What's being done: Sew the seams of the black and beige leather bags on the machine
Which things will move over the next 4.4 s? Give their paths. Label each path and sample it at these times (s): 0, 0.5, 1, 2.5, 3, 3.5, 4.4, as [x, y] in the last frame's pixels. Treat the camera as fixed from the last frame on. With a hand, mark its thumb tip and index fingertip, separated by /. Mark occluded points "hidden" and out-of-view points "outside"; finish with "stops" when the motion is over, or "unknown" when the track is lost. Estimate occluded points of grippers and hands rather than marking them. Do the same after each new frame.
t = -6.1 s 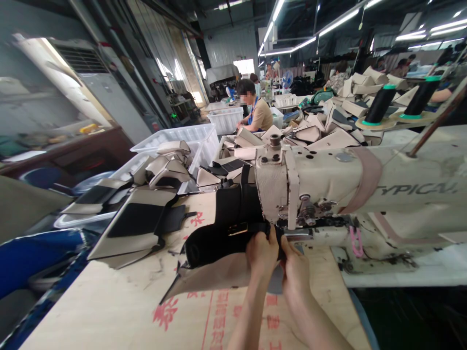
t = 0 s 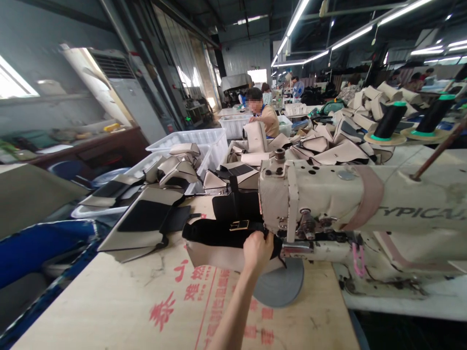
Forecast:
black and beige leather bag with buckle: [228, 233] [181, 258] hidden [221, 275] outside outside outside
left hand: [270, 234]/[268, 243] [222, 243]/[221, 250] unknown

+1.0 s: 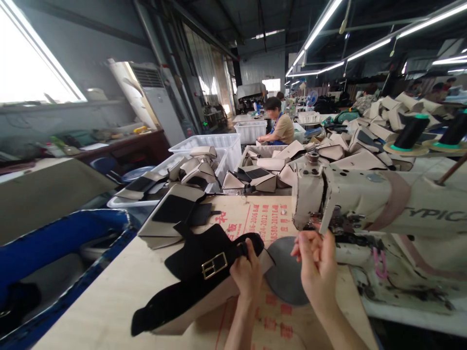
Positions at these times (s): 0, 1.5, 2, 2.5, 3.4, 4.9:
black and beige leather bag with buckle: hidden [252, 257] [214, 327] [287, 334] [324, 340] outside
right hand: [300, 245]/[305, 229] [304, 285]/[296, 273] [200, 279]/[200, 259] [326, 337]/[309, 295] [330, 300]/[315, 287] [316, 302]/[304, 298]

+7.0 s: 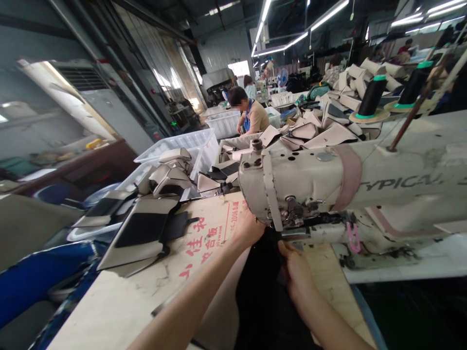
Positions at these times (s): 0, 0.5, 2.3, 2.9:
black and beige leather bag with buckle: [252, 297] [245, 307] [252, 293] [253, 294]
right hand: [277, 242]/[273, 240] [278, 247]/[276, 247] [459, 243]/[460, 222] [395, 269]/[384, 258]

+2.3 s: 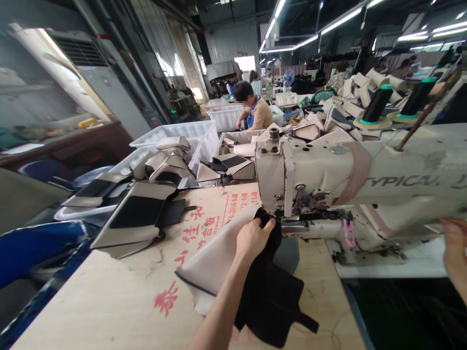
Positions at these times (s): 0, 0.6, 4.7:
black and beige leather bag with buckle: [248, 277] [250, 278] [241, 314]
left hand: [272, 220]/[264, 233] [273, 222]/[265, 235] [233, 302]/[229, 298]
right hand: [444, 242]/[446, 224] [386, 260]/[376, 251] [347, 270]/[341, 254]

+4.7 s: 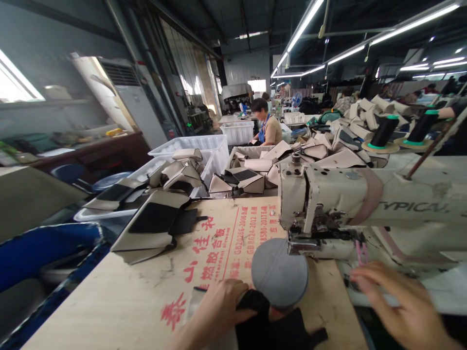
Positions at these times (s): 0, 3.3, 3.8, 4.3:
left hand: [251, 312]/[247, 308] outside unknown

